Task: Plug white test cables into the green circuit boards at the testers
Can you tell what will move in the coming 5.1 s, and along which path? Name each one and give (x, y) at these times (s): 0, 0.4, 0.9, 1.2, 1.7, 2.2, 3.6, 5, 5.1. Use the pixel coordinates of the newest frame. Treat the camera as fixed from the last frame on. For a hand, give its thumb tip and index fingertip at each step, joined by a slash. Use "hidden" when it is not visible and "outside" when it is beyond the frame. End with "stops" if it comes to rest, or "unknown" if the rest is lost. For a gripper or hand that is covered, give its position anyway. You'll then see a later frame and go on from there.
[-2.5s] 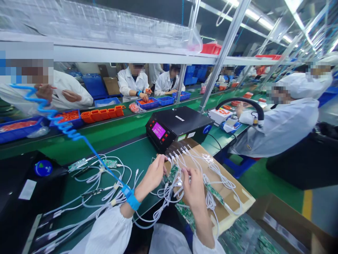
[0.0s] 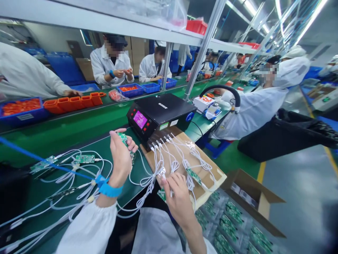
stack of green circuit boards: (123, 139) (137, 163) (162, 186) (154, 182) (172, 172) (174, 166) (196, 158) (200, 154) (207, 168)
green circuit board: (162, 195) (162, 195) (162, 195) (171, 197) (176, 183) (181, 163) hidden hidden hidden
green circuit board: (194, 176) (194, 176) (194, 176) (194, 176) (194, 176) (194, 176) (200, 168) hidden hidden
white test cable: (158, 169) (172, 184) stops
white test cable: (174, 165) (174, 165) (171, 167) (171, 166) (181, 162) (184, 164) (174, 173) stops
white test cable: (188, 173) (188, 173) (188, 173) (188, 173) hidden hidden (220, 161) (186, 175) (188, 184)
left hand: (119, 128)/(131, 134) (149, 159)/(146, 155) (171, 191)/(171, 186) (165, 183)/(164, 183) (178, 167)/(181, 168) (169, 150)/(174, 153) (205, 152)/(201, 158) (202, 139)/(204, 145) (210, 150)/(216, 158)
right hand: (161, 177)/(161, 184) (167, 202)/(174, 183) (168, 193)/(167, 195) (180, 182)/(180, 188) (184, 173)/(182, 182) (179, 192)/(182, 196) (208, 152)/(207, 157) (184, 178)/(189, 176) (188, 187)/(193, 175)

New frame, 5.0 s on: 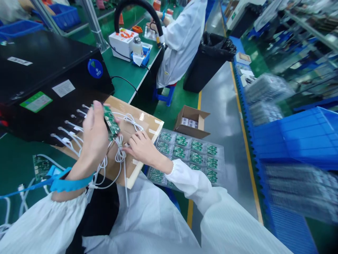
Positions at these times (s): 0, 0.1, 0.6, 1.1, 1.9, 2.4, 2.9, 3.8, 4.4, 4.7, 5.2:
stack of green circuit boards: (110, 122) (123, 135) (134, 155) (156, 183) (151, 202) (179, 185) (178, 187) (169, 135) stops
white test cable: (120, 148) (121, 157) (120, 147) stops
left hand: (98, 102)/(111, 109) (115, 112)/(128, 118) (141, 131)/(151, 142) (166, 181)/(161, 170) (158, 196)/(156, 179) (149, 186)/(149, 172) (147, 183)/(147, 170) (139, 186)/(143, 174) (141, 187)/(144, 176) stops
right hand: (119, 152)/(127, 145) (121, 160)/(126, 144) (174, 188)/(173, 186) (167, 192)/(157, 188) (153, 206)/(148, 199) (176, 182)/(179, 187) (175, 181)/(178, 183) (167, 134)/(171, 131) stops

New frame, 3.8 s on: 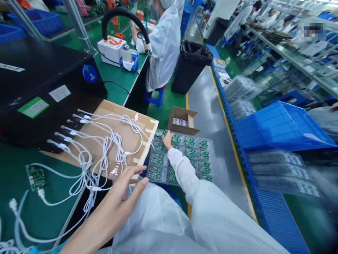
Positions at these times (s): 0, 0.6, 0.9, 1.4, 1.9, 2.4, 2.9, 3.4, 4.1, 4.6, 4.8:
green circuit board: (36, 176) (36, 176) (36, 176) (36, 176) (36, 176) (36, 176) (36, 176) (36, 176) (28, 175) hidden hidden
white test cable: (46, 202) (46, 202) (46, 202) (46, 202) (46, 202) (46, 202) (46, 202) (47, 198) (49, 195) (53, 178) (55, 176)
left hand: (146, 178)/(146, 168) (148, 177)/(148, 170) (147, 178)/(147, 171) (148, 178)/(148, 170) (148, 177)/(149, 170) (149, 178)/(150, 171) (145, 176)/(147, 170) (87, 153)/(95, 151) (35, 171)/(40, 176) outside/(23, 170) outside/(30, 168)
right hand: (162, 133)/(165, 131) (161, 133)/(163, 133) (161, 132)/(163, 134) (162, 133)/(164, 132) (162, 133)/(163, 132) (165, 134)/(167, 136) (161, 145)/(161, 141) (159, 133)/(160, 129) (40, 199)/(50, 194) (46, 190)/(44, 192) (46, 186)/(44, 189)

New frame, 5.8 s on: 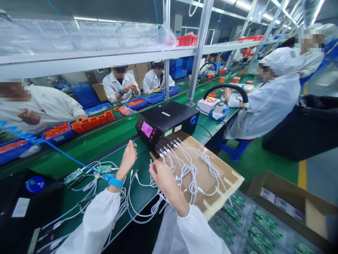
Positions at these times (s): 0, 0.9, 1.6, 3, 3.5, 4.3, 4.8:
green circuit board: (133, 144) (148, 148) stops
white test cable: (140, 183) (140, 183) (146, 177) (144, 179) stops
left hand: (133, 139)/(138, 147) (156, 146)/(151, 151) (156, 146)/(152, 150) (158, 145)/(153, 151) (158, 145)/(153, 150) (161, 145)/(154, 153) (161, 145)/(154, 152)
right hand: (150, 165)/(150, 169) (168, 154)/(168, 156) (170, 157)/(171, 159) (168, 156)/(168, 158) stops

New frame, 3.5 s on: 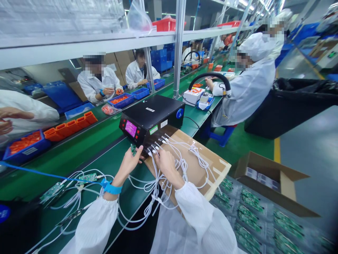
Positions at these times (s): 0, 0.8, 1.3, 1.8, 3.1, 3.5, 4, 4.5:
green circuit board: (134, 150) (134, 149) (134, 150) (117, 158) (110, 161) (109, 161) (111, 160) (112, 159)
white test cable: hidden hidden hidden (127, 180) (117, 174) stops
left hand: (144, 145)/(140, 151) (146, 145)/(141, 153) (146, 145)/(141, 153) (123, 150)/(123, 155) (114, 154)/(113, 158) (112, 154)/(112, 158) (116, 157)/(114, 156) (115, 155)/(112, 155)
right hand: (157, 154)/(157, 157) (157, 153)/(157, 156) (157, 153)/(157, 155) (132, 178)/(135, 182) (114, 176)/(115, 178) (114, 176)/(114, 179) (117, 174)/(117, 176) (116, 173)/(117, 176)

